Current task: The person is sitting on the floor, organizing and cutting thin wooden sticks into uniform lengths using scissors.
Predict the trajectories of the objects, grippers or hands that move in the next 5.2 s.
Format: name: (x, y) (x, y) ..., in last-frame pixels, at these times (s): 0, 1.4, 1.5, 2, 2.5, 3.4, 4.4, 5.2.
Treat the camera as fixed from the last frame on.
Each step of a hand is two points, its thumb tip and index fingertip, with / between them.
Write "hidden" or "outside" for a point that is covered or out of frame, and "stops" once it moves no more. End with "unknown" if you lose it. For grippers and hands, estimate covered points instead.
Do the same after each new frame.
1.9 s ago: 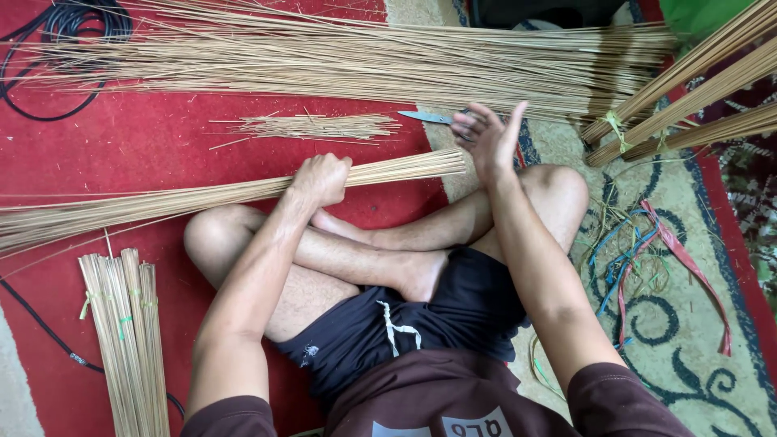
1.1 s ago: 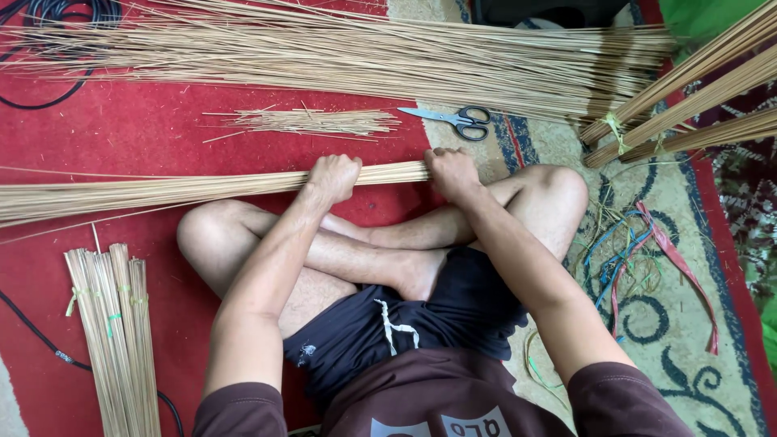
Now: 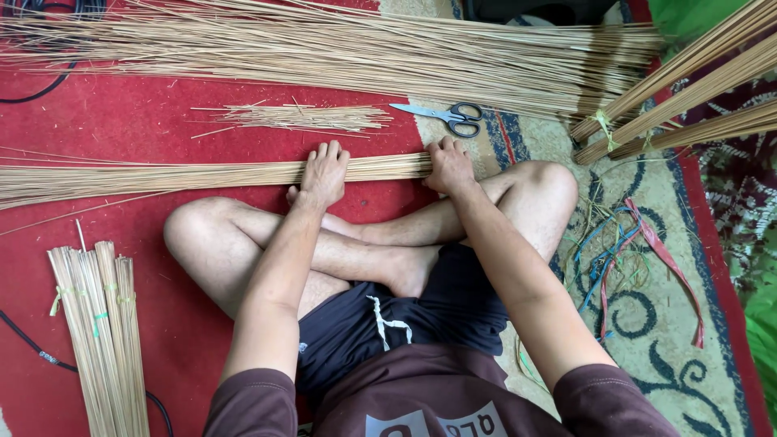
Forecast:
left hand: (335, 180)/(340, 160) (360, 195)/(360, 144) (361, 194)/(360, 143) (363, 198)/(358, 147) (368, 190)/(362, 167) (365, 186)/(359, 151) (370, 197)/(360, 149) (368, 195)/(360, 153)
right hand: (426, 183)/(432, 152) (448, 131)/(452, 134) (435, 149)/(436, 144) (420, 185)/(421, 174) (425, 188)/(426, 181) (458, 170)/(454, 170) (450, 184)/(458, 162) (451, 180)/(463, 151)

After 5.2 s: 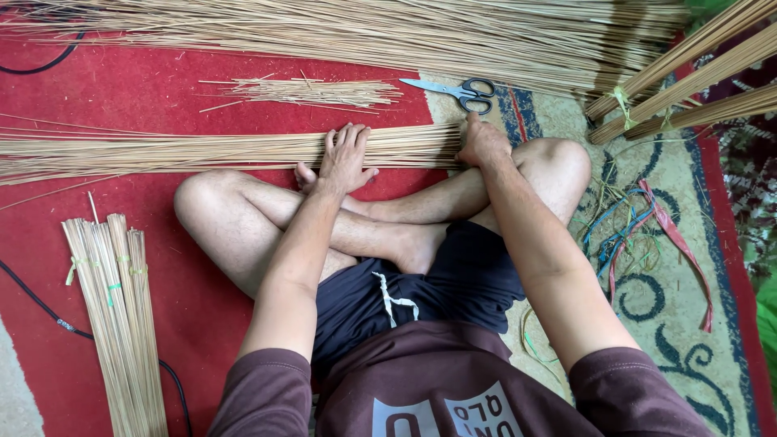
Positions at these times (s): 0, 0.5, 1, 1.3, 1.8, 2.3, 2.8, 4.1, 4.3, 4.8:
right hand: (460, 156)/(473, 126) (456, 161)/(458, 132) (451, 169)/(461, 130) (458, 149)/(461, 130) (448, 163)/(459, 139) (446, 171)/(452, 134) (455, 156)/(457, 135) (448, 161)/(453, 129) stops

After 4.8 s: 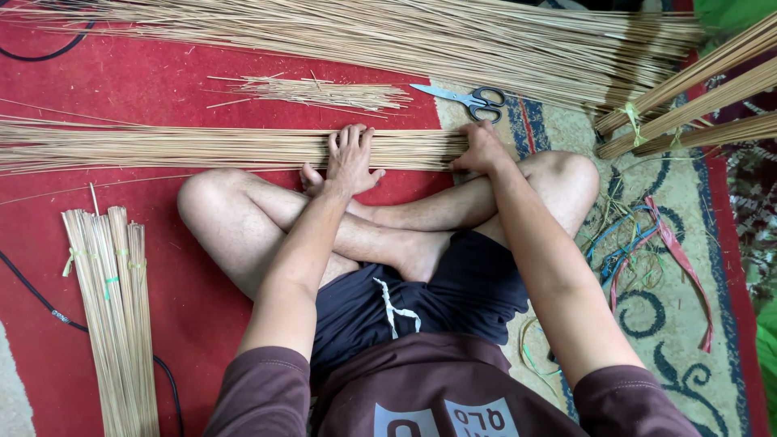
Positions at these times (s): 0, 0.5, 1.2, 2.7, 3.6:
loose bundle of long thin wooden sticks: (226, 148) (228, 149) (227, 147) (225, 145) (242, 164)
left hand: (381, 172)/(370, 129) (382, 175)/(373, 129) (382, 174)/(373, 129) (383, 173)/(373, 124) (389, 193)/(374, 164)
right hand: (452, 167)/(461, 131) (485, 103)/(479, 120) (485, 104)/(487, 122) (477, 107)/(479, 144) (455, 155)/(483, 150)

